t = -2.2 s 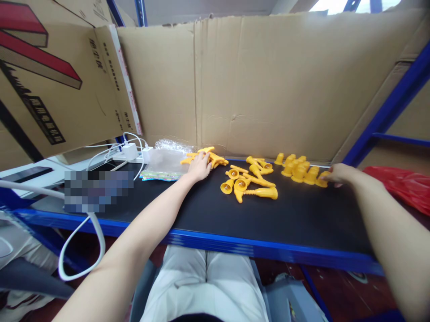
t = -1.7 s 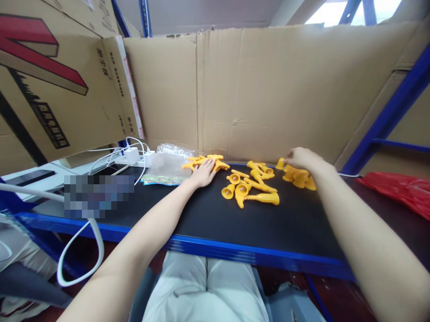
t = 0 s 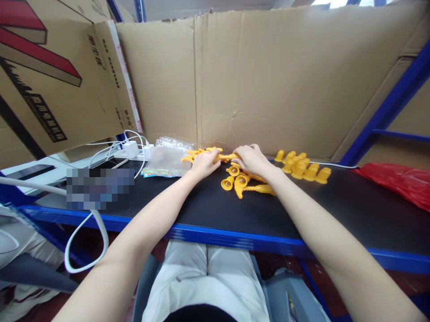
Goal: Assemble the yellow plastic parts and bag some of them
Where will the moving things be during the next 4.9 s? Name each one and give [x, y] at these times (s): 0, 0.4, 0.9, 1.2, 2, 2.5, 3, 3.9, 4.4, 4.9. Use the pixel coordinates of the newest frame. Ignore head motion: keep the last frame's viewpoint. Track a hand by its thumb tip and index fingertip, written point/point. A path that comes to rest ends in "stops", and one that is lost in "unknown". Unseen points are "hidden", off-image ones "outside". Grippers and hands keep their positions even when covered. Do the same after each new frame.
yellow T-handle corkscrew: [220, 157] [219, 157] [219, 155] [220, 156] [219, 159] [219, 159] [215, 165] [205, 151] [209, 144] [210, 150]
yellow plastic sleeve: [235, 157] [233, 155] [235, 156] [235, 156] [235, 157] [234, 158] [232, 157] [294, 161] hidden hidden
left hand: [220, 160]/[220, 153] [219, 161]/[219, 155] [219, 160]/[221, 153] [220, 161]/[222, 154] [221, 164]/[220, 160] [219, 165]/[219, 160] [221, 166]/[219, 168] [209, 153]/[210, 151] [213, 154]/[215, 145] [208, 160]/[214, 152]
right hand: [233, 158]/[234, 157] [234, 155]/[234, 155] [235, 159]/[232, 156] [236, 159]/[234, 159] [236, 159]/[234, 157] [235, 159]/[235, 159] [236, 156]/[234, 158] [289, 167]/[296, 167] unknown

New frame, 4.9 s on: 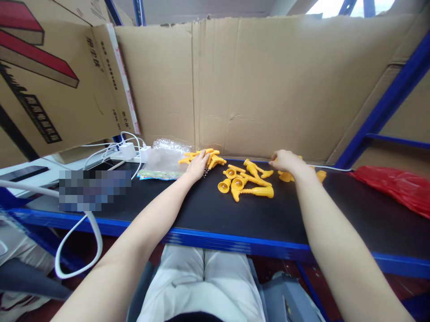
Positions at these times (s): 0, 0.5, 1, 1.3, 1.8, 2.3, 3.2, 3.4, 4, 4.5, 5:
yellow T-handle corkscrew: [267, 173] [262, 171] [264, 164] [258, 153] [221, 162] [215, 153] [216, 158] [216, 157] [216, 152] [219, 159] [218, 161]
yellow plastic sleeve: [249, 164] [250, 164] [258, 154] [247, 143] [242, 150] [234, 148] [232, 157] stops
left hand: [205, 162]/[212, 154] [208, 164]/[212, 157] [211, 162]/[213, 158] [215, 157]/[216, 152] [229, 163]/[230, 156] [218, 156]/[218, 151] [215, 160]/[215, 157] [215, 160]/[214, 159] [215, 157]/[218, 153] [219, 162]/[217, 161] [217, 164]/[216, 162]
right hand: [270, 163]/[270, 162] [258, 170]/[259, 165] [264, 161]/[264, 155] [254, 155]/[253, 144] [228, 157]/[229, 154] [240, 142]/[239, 149] [237, 158]/[234, 154] [236, 158]/[233, 153] [232, 161]/[232, 160] [239, 157]/[234, 158] [233, 162]/[234, 161]

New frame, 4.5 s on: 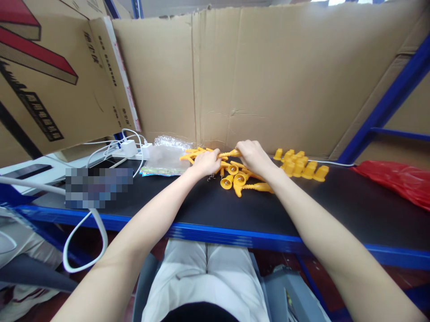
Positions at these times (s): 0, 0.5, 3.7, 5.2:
left hand: [221, 159]/[219, 157] [219, 160]/[217, 158] [212, 161]/[211, 161] [222, 156]/[222, 144]

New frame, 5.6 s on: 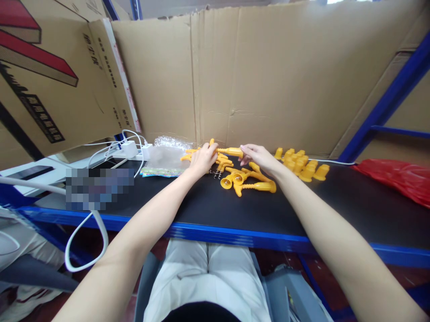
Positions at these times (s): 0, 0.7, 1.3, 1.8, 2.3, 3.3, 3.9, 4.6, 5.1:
yellow T-handle corkscrew: [214, 148] [219, 155] [221, 155] [223, 160] [216, 158] [211, 154] hidden hidden hidden
yellow plastic sleeve: [235, 152] [237, 153] [236, 155] [235, 156] [252, 153] [299, 160] hidden hidden hidden
yellow T-handle corkscrew: hidden hidden hidden hidden hidden hidden hidden [246, 153] [222, 156]
yellow plastic sleeve: hidden hidden hidden hidden hidden [254, 165] [254, 164] [262, 140] [245, 148]
left hand: [216, 154]/[217, 147] [218, 158]/[219, 154] [223, 159]/[222, 155] [224, 163]/[221, 168] [215, 162]/[214, 165] [211, 162]/[214, 154] [213, 161]/[213, 155] [220, 152]/[221, 144] [227, 160]/[228, 153]
right hand: [239, 145]/[240, 154] [243, 157]/[238, 152] [239, 157]/[237, 157] [239, 156]/[235, 157] [252, 154]/[251, 153] [294, 157]/[295, 158] [251, 168]/[256, 163] [248, 145]/[251, 141] [239, 151]/[242, 145]

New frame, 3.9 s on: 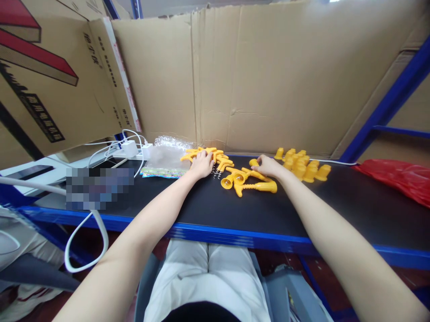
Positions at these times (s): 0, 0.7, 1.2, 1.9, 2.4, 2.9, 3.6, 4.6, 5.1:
yellow T-handle corkscrew: hidden [247, 153] [222, 156] [219, 155] [222, 156] [222, 159] [222, 159] [208, 151] [203, 151]
yellow plastic sleeve: [255, 164] [262, 140] [246, 148] [242, 152] [239, 159] [240, 156] [242, 157] [322, 146] [324, 177]
left hand: [214, 161]/[213, 155] [220, 152]/[221, 144] [228, 160]/[228, 153] [221, 159]/[222, 154] [222, 161]/[226, 154] [226, 163]/[226, 161] [227, 163]/[227, 163] [211, 155]/[211, 156] [202, 156]/[205, 151]
right hand: [252, 168]/[256, 163] [249, 145]/[252, 141] [239, 151]/[242, 145] [242, 155]/[240, 151] [236, 162]/[237, 160] [242, 158]/[241, 156] [244, 158]/[242, 156] [309, 146]/[318, 146] [312, 154]/[323, 157]

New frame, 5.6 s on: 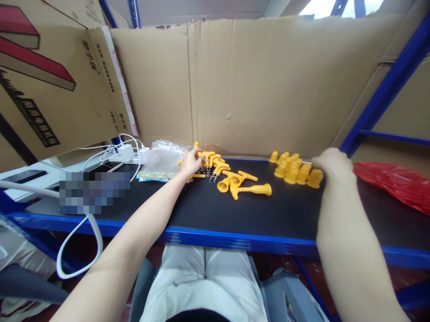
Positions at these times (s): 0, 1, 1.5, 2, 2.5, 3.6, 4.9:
yellow corkscrew with sleeve: [238, 180] [247, 173] [244, 162] [240, 163] [235, 161] [231, 162] [230, 163]
left hand: [200, 158]/[202, 151] [207, 163]/[208, 153] [208, 163]/[209, 154] [208, 162]/[209, 158] [222, 163]/[224, 147] [220, 166]/[222, 159] [221, 166]/[217, 170]

